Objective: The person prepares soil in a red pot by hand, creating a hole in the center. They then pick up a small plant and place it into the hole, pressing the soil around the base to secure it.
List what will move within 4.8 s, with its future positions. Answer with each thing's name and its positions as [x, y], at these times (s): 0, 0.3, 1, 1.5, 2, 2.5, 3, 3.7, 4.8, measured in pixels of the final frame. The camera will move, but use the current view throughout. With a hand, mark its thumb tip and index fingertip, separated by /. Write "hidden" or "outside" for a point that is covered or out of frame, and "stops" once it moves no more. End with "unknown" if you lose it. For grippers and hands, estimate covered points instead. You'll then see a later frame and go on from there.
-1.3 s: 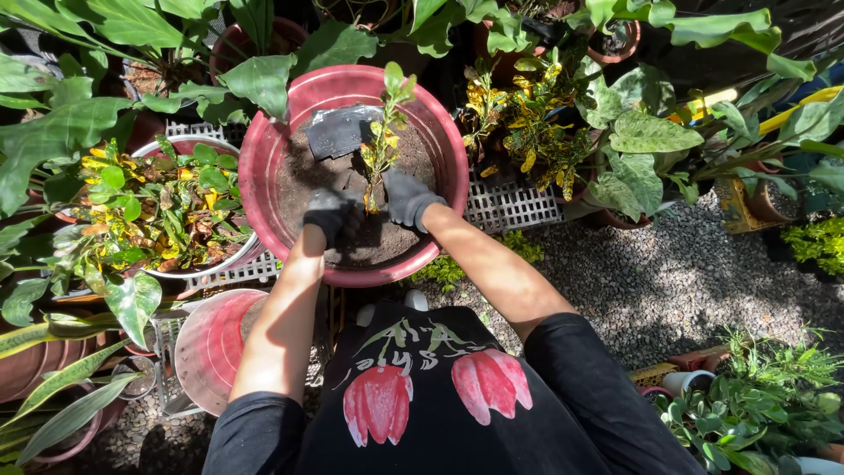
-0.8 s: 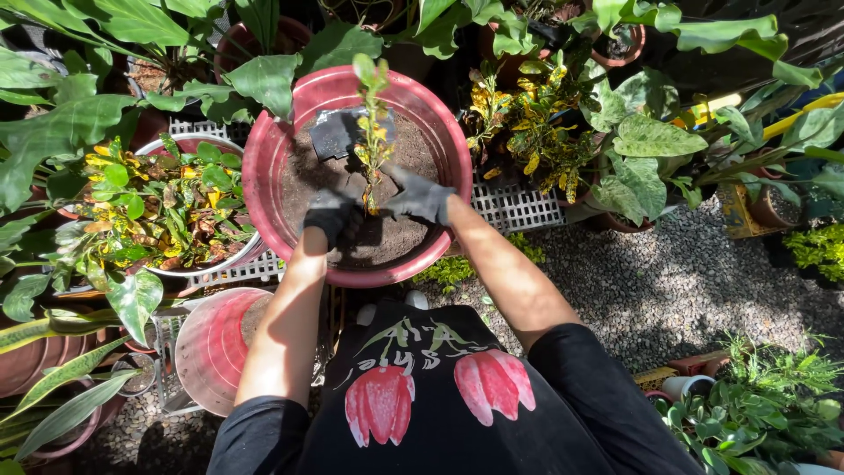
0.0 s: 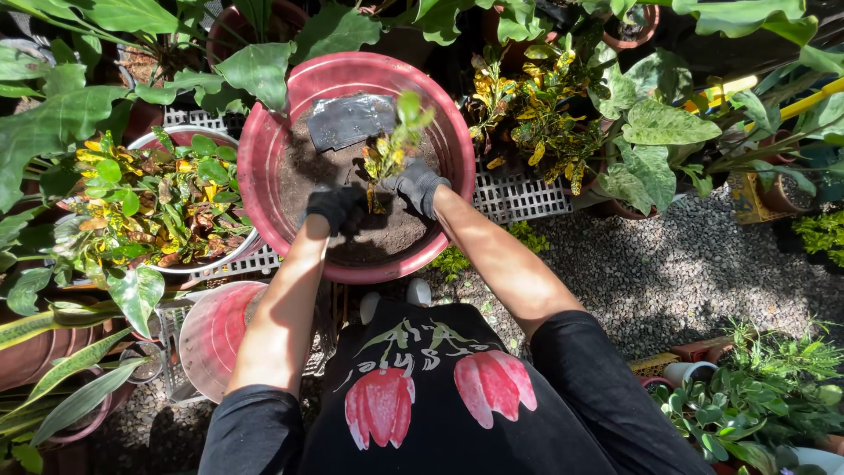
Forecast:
small yellow-green plant in black nursery bag: [381, 165] [372, 164] [372, 150] [381, 157] [379, 156] [371, 147] [380, 148] [380, 147] [385, 135]
left hand: [362, 211]/[358, 211] [359, 217]/[359, 212] [355, 182]/[340, 171] [360, 171]/[348, 166] [356, 190]/[358, 208] [358, 204]/[360, 184] [357, 184]/[338, 173] [354, 185]/[344, 167] [361, 193]/[363, 173]
right hand: [380, 178]/[372, 154] [383, 181]/[383, 172] [395, 185]/[374, 167] [380, 168]/[399, 158] [376, 191]/[368, 177] [374, 186]/[372, 167] [388, 177]/[382, 172] [390, 173]/[387, 180] [386, 183]/[395, 151]

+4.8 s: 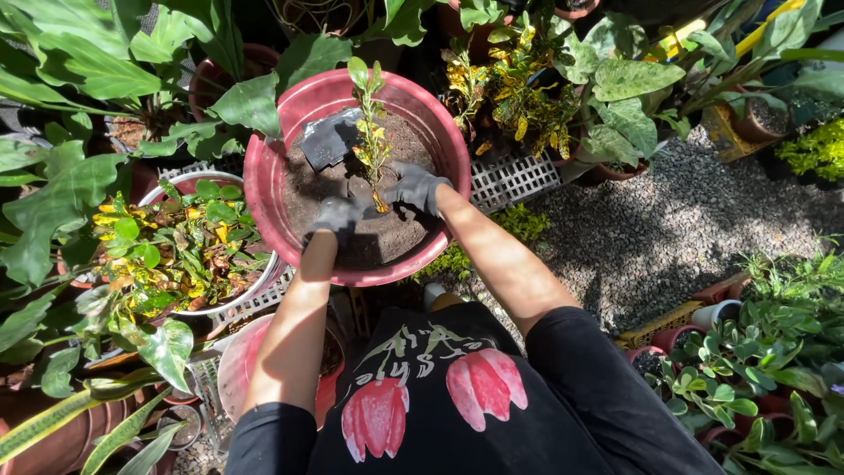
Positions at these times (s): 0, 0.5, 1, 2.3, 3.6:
small yellow-green plant in black nursery bag: [372, 152] [374, 153] [385, 146] [371, 153] [371, 117]
left hand: [360, 212]/[358, 192] [372, 204]/[355, 183] [364, 176]/[359, 185] [345, 188]/[343, 179] [331, 152]/[348, 152]
right hand: [381, 198]/[384, 165] [384, 191]/[385, 175] [394, 164]/[392, 163] [369, 193]/[370, 165] [376, 184]/[388, 126]

